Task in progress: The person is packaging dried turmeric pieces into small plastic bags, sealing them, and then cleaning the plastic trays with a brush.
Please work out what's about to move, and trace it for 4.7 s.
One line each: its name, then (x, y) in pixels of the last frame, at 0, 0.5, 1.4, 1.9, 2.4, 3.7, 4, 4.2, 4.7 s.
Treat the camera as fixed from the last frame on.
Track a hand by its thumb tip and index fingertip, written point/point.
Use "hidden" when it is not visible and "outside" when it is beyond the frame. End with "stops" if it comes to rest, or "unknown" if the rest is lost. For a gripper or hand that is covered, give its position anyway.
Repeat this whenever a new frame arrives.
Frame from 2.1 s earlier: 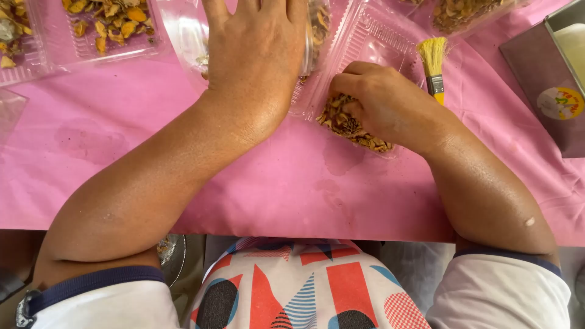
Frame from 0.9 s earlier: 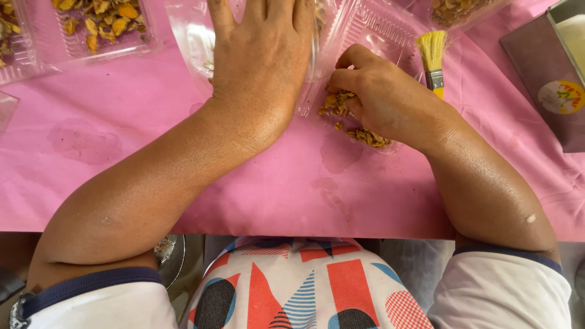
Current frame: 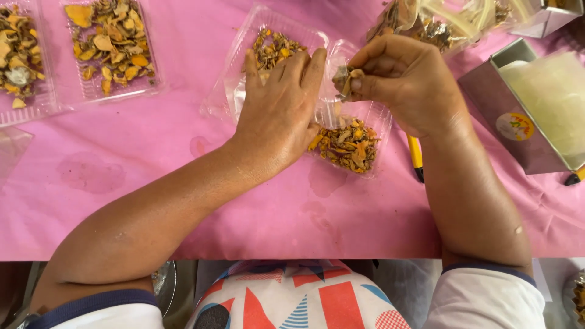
small clear zip bag: (306, 96) (336, 83) (280, 84) (252, 85) (281, 94) (341, 81) (323, 77) (322, 81) (271, 75)
bunch of dried turmeric pieces: (346, 82) (352, 67) (339, 127) (352, 87) (343, 92) (340, 90) (330, 145) stops
left hand: (317, 132)/(321, 50) (333, 123)/(331, 41) unknown
right hand: (347, 86)/(353, 65) (370, 80)/(359, 53) (348, 134)/(330, 122) (341, 91)/(345, 75) (339, 80)/(331, 64) (372, 54)/(370, 35) (513, 42)/(507, 58) (420, 110)/(417, 109) (391, 166)/(384, 162)

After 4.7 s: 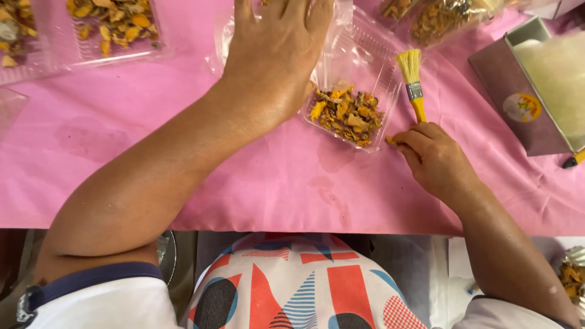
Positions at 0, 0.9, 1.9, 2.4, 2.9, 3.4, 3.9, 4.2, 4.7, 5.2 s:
small clear zip bag: (288, 41) (294, 59) (352, 48) (270, 64) (268, 76) (277, 81) (335, 59) (343, 48) (364, 55) (345, 27)
bunch of dried turmeric pieces: (347, 114) (347, 114) (347, 114) (341, 113) (346, 106) (357, 91) (363, 28) (356, 22) (367, 36) (357, 105)
left hand: (301, 85)/outside (295, 91)/(324, 6) (348, 87)/(366, 5) (274, 84)/(313, 5) (270, 92)/(309, 34) (282, 107)/(315, 35) (332, 101)/(333, 11) (342, 90)/outside (367, 97)/outside (372, 36)/outside
right hand: (400, 144)/(393, 140) (388, 152)/(386, 141) (425, 19)/(411, 25) (356, 120)/(337, 100) (353, 108)/(338, 93) (361, 96)/(349, 84) (355, 49)/(368, 20) (362, 24)/(361, 3) (385, 25)/(373, 27) (384, 105)/outside

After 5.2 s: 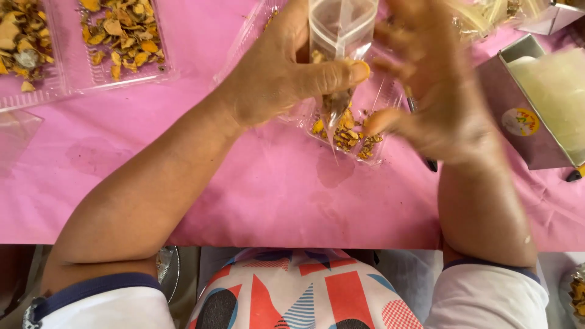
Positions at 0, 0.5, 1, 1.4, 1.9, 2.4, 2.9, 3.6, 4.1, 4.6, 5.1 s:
small clear zip bag: (340, 59) (341, 41) (369, 43) (359, 45) (355, 64) (362, 62) (347, 67) (338, 87) (328, 87) (277, 88) (273, 86)
left hand: (365, 68)/(356, 27) (376, 81)/outside (340, 38)/(338, 4) (340, 33)/(337, 24) (332, 45)/(340, 38) unknown
right hand: (378, 131)/outside (313, 102)/(347, 20) (381, 58)/(364, 6) (370, 66)/(355, 51) (379, 65)/(378, 54) (347, 74)/(335, 68) (376, 56)/(374, 40) (347, 97)/(338, 53) (356, 103)/(323, 68) (354, 132)/(339, 108) (346, 116)/(335, 110)

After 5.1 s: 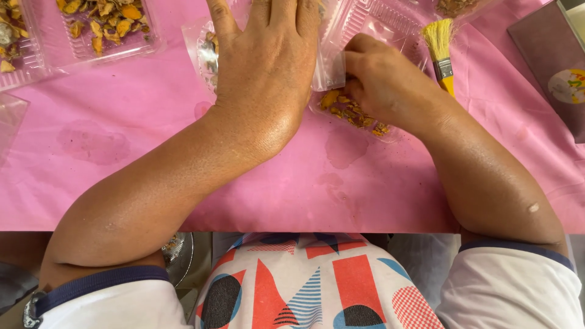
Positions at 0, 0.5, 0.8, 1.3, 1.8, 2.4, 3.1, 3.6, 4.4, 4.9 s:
small clear zip bag: (265, 53) (263, 53) (265, 55) (301, 59) (323, 35) (367, 28) outside (360, 6) (257, 53) (252, 52)
bunch of dried turmeric pieces: (347, 105) (341, 103) (351, 84) (358, 43) (368, 21) (386, 17) (359, 96) (359, 96) (352, 95) (337, 94)
left hand: (278, 40)/outside (284, 39)/outside (276, 31)/outside (317, 64)/outside (349, 83)/outside (386, 86)/outside (382, 22)/outside (376, 55)/outside (274, 78)/outside (260, 72)/outside
right hand: (354, 86)/(341, 80) (348, 92)/(341, 91) (359, 74)/(339, 72) (359, 47)/(351, 30) (375, 30)/outside outside (353, 114)/outside (361, 69)/outside (343, 93)/(341, 82) (327, 103)/(318, 104)

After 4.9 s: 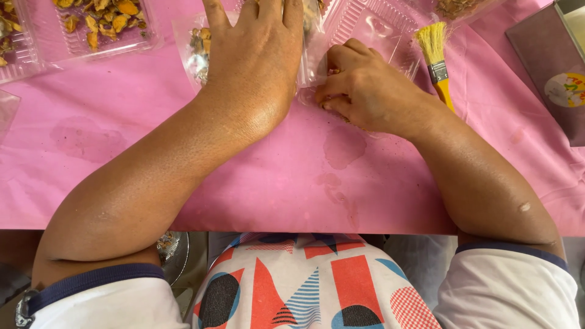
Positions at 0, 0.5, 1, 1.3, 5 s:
small clear zip bag: (251, 48) (247, 49) (249, 51) (257, 49) outside
bunch of dried turmeric pieces: (336, 91) (354, 89) (348, 92) (346, 87) (352, 95)
left hand: (258, 68)/outside (265, 76)/outside (262, 69)/outside (269, 71)/outside (316, 17)/outside
right hand: (326, 101)/(317, 102) (358, 92)/(335, 83) (374, 97)/(335, 79) (356, 80)/(338, 80) unknown

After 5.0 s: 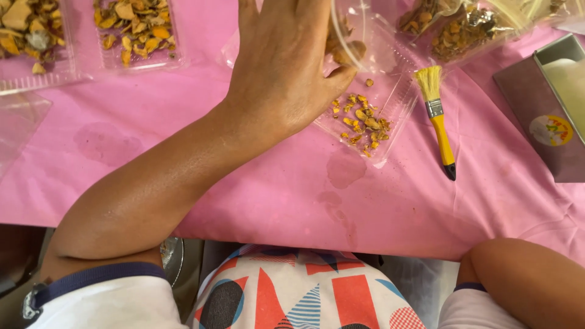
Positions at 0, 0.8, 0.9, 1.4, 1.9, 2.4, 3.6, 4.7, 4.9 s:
small clear zip bag: (338, 41) (282, 79) (283, 78) (282, 80) (282, 82) (281, 82) (280, 82) (324, 79) (335, 79)
bunch of dried turmeric pieces: (364, 123) (354, 116) (350, 120) (363, 120) (359, 123) (361, 121) (363, 118) (381, 75) (389, 60)
left hand: (337, 56)/(330, 16) (298, 103)/(323, 9) (301, 103)/(327, 10) (298, 106)/(328, 21) (299, 107)/(327, 25) (302, 106)/(327, 26) (305, 109)/(322, 22) (320, 105)/(350, 28) (350, 106)/(358, 30)

